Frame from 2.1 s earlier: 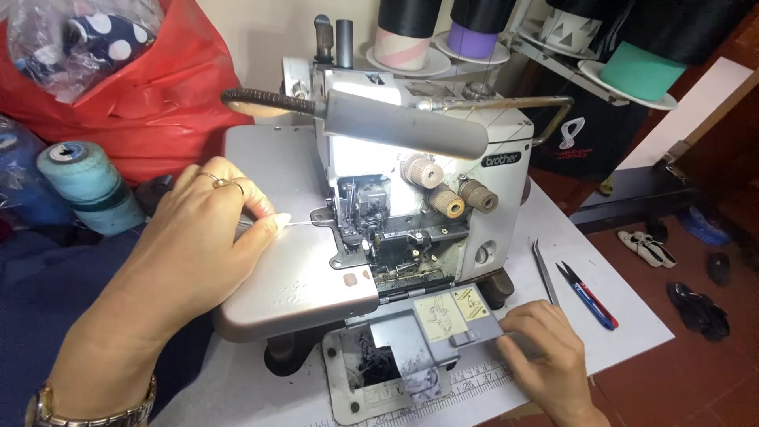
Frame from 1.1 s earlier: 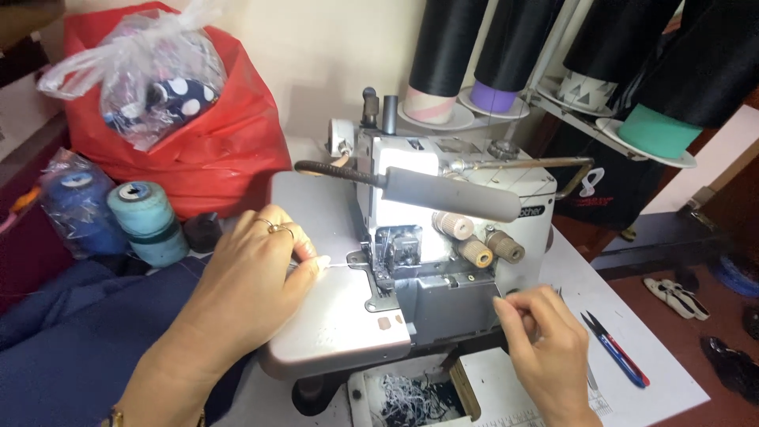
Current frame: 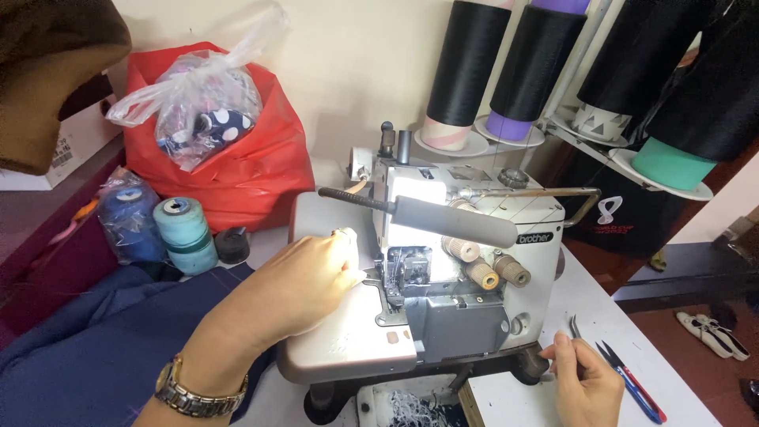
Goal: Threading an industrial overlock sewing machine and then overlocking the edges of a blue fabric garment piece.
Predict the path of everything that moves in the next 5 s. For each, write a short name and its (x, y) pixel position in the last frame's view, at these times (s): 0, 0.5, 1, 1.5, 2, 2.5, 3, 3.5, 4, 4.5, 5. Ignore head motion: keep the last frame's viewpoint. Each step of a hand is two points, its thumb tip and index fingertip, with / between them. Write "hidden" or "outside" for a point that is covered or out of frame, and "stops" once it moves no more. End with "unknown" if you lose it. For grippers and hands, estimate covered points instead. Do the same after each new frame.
overlock thread chain: (369, 270) (374, 268) (376, 267) (375, 267) (373, 261) (370, 262) (365, 262) (362, 260) (357, 258) stops
left hand: (338, 282)/(330, 290) (359, 275)/(351, 285) (353, 267)/(329, 274) (346, 268)/(325, 269) (350, 262)/(323, 266) (339, 262)/(322, 266) (334, 262)/(314, 260) (328, 256)/(315, 262) (325, 252)/(314, 260) (319, 250)/(309, 259) (321, 249)/(313, 252)

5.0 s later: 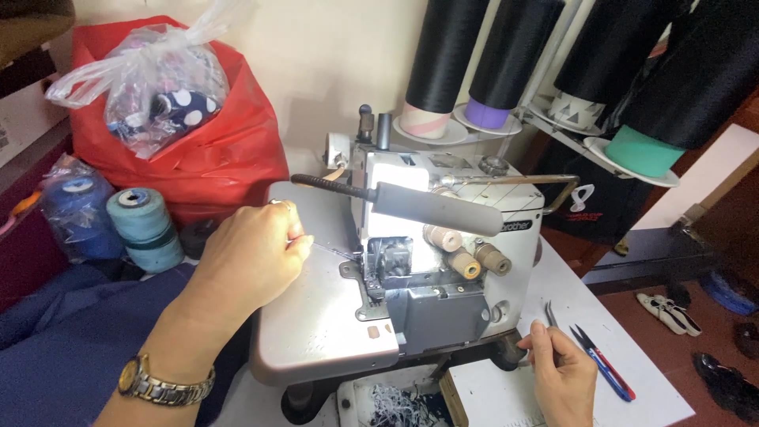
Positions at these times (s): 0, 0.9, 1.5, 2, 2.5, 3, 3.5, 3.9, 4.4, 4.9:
overlock thread chain: (333, 249) (329, 252) (326, 251) (327, 250) (332, 248) (330, 249) (326, 246) (314, 243) (346, 259) (357, 267)
left hand: (296, 242)/(288, 246) (295, 240)/(282, 245) (294, 239)/(279, 246) (293, 241)/(280, 245) (292, 239)/(282, 243) (285, 236)/(279, 240) (282, 232)/(275, 237) (253, 230)/(263, 235) (312, 258)/(314, 259) (334, 271)/(301, 281)
right hand: (538, 326)/(519, 349) (564, 153)/(558, 158) (667, 72)/(659, 70) outside (546, 324)/(533, 357) (547, 322)/(532, 359) (547, 324)/(531, 358) (547, 323)/(531, 359) (599, 322)/(584, 334) (607, 358)/(613, 354)

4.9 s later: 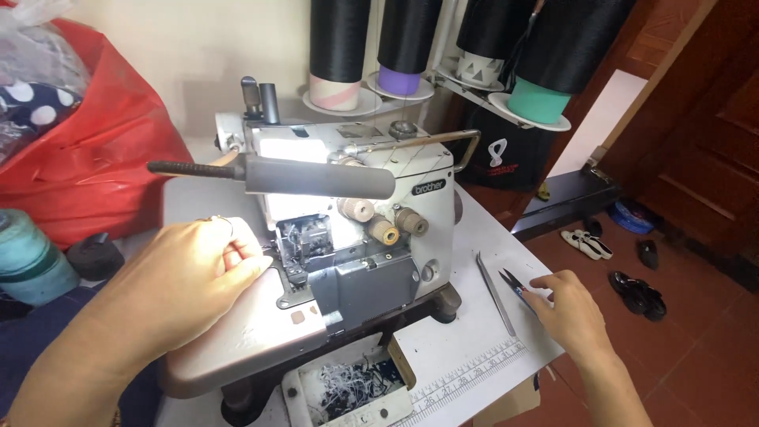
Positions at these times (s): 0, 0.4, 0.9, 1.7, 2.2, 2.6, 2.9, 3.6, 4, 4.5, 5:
curved metal tweezers: (496, 294) (486, 282) (511, 252) (323, 239) (319, 242) (312, 249) (323, 250) (473, 319) stops
red and blue thread snips: (525, 293) (525, 293) (525, 293) hidden hidden hidden hidden (521, 290) (537, 271) (318, 276) (296, 268)
overlock thread chain: (272, 251) (268, 255) (252, 252) (127, 243) (124, 243) (130, 241) (135, 240) (177, 242) (200, 243) stops
left hand: (247, 261)/(208, 278) (251, 267)/(223, 279) (233, 267)/(196, 257) (249, 260)/(248, 278) (251, 268)/(264, 266) (273, 264)/(273, 263) (262, 261)/(268, 272) (256, 253)/(238, 274) (254, 261)/(236, 272) (257, 257)/(222, 272) (258, 260)/(241, 278)
right hand: (526, 291)/(532, 287) (497, 294)/(504, 301) (520, 278)/(521, 264) (366, 251)/(392, 254) (376, 253)/(376, 233) (371, 257)/(367, 241) (386, 263)/(380, 243) (522, 291)/(529, 280) (542, 279)/(546, 288) (339, 289)/(337, 261) (327, 282)/(334, 275)

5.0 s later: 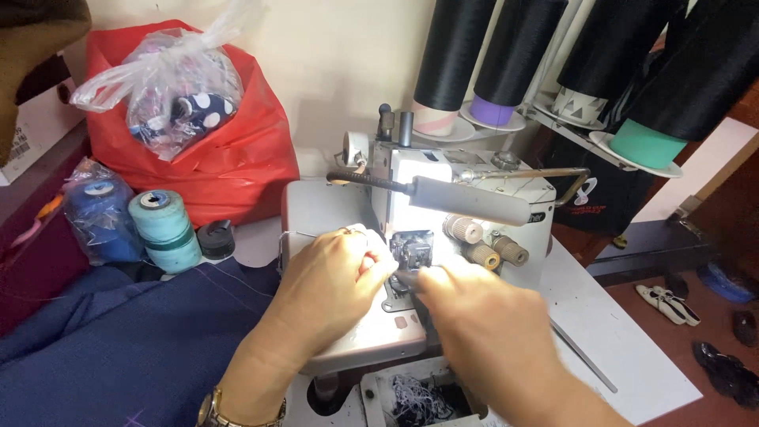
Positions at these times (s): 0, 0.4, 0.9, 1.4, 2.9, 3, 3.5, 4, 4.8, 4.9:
red and blue thread snips: (409, 279) (509, 302) (527, 314) (538, 339) (625, 338) (641, 343) (634, 361) stops
left hand: (373, 265)/(358, 279) (457, 343)/(439, 353) (479, 409)/(457, 382) (479, 336)/(467, 337) (460, 325)/(451, 335) (465, 328)/(458, 333) (489, 348)/(490, 347) (458, 296)/(456, 295) stops
right hand: (429, 296)/(434, 291) (471, 303)/(456, 326) (480, 336)/(492, 353) (484, 366)/(499, 388) (591, 325)/(581, 317) (619, 333)/(617, 334) (542, 336)/(530, 291) (455, 328)/(465, 284) (460, 299)/(460, 302) (464, 299)/(462, 303)

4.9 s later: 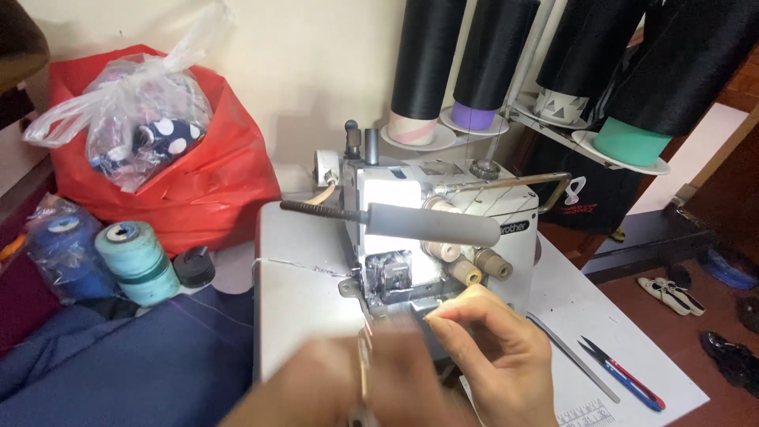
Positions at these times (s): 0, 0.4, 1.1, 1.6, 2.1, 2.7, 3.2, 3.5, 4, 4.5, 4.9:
curved metal tweezers: (575, 358) (575, 358) (575, 358) (575, 358) (575, 358) (575, 358) (564, 346) (562, 337) (648, 312) (572, 335) (413, 328)
left hand: (422, 326)/(425, 321) (409, 359)/(416, 346) (414, 329)/(409, 329) (402, 320)/(375, 346) (401, 332)/(397, 321) (379, 308)/(366, 325) (364, 313)/(335, 336) (365, 315)/(334, 336) (366, 313)/(337, 333) (364, 315)/(331, 338) (366, 319)/(332, 341)
right hand: (436, 321)/(436, 325) (429, 321)/(430, 332) (416, 328)/(420, 339) (411, 330)/(414, 343) (413, 328)/(415, 341) (473, 331)/(458, 298) (564, 353)/(577, 351) (572, 349)/(580, 353) (672, 324)/(642, 296) (592, 351)/(552, 314) (439, 360)/(414, 334)

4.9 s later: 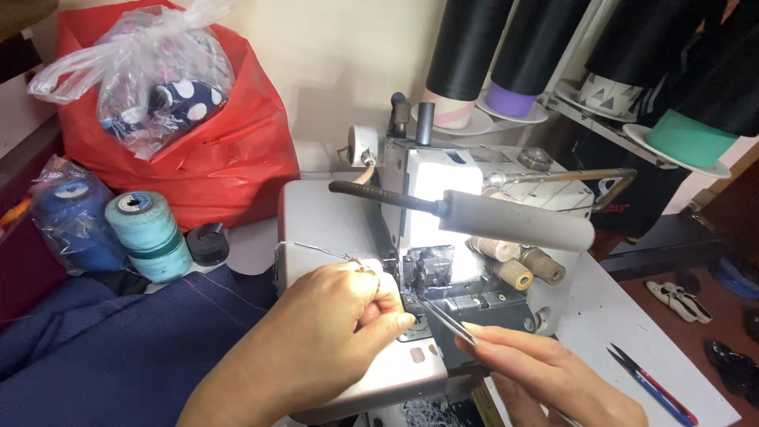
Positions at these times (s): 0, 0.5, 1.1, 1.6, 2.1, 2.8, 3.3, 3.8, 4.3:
curved metal tweezers: (465, 336) (442, 315) (448, 317) (462, 326) (442, 319) (592, 289) (599, 237) (597, 260) (595, 284)
right hand: (491, 372)/(467, 342) (464, 346)/(442, 323) (494, 365)/(455, 342) (489, 370)/(473, 332) (469, 350)/(443, 331) (582, 254)/(596, 289) (583, 255)/(592, 262) (586, 251)/(570, 245) (581, 254)/(579, 274)

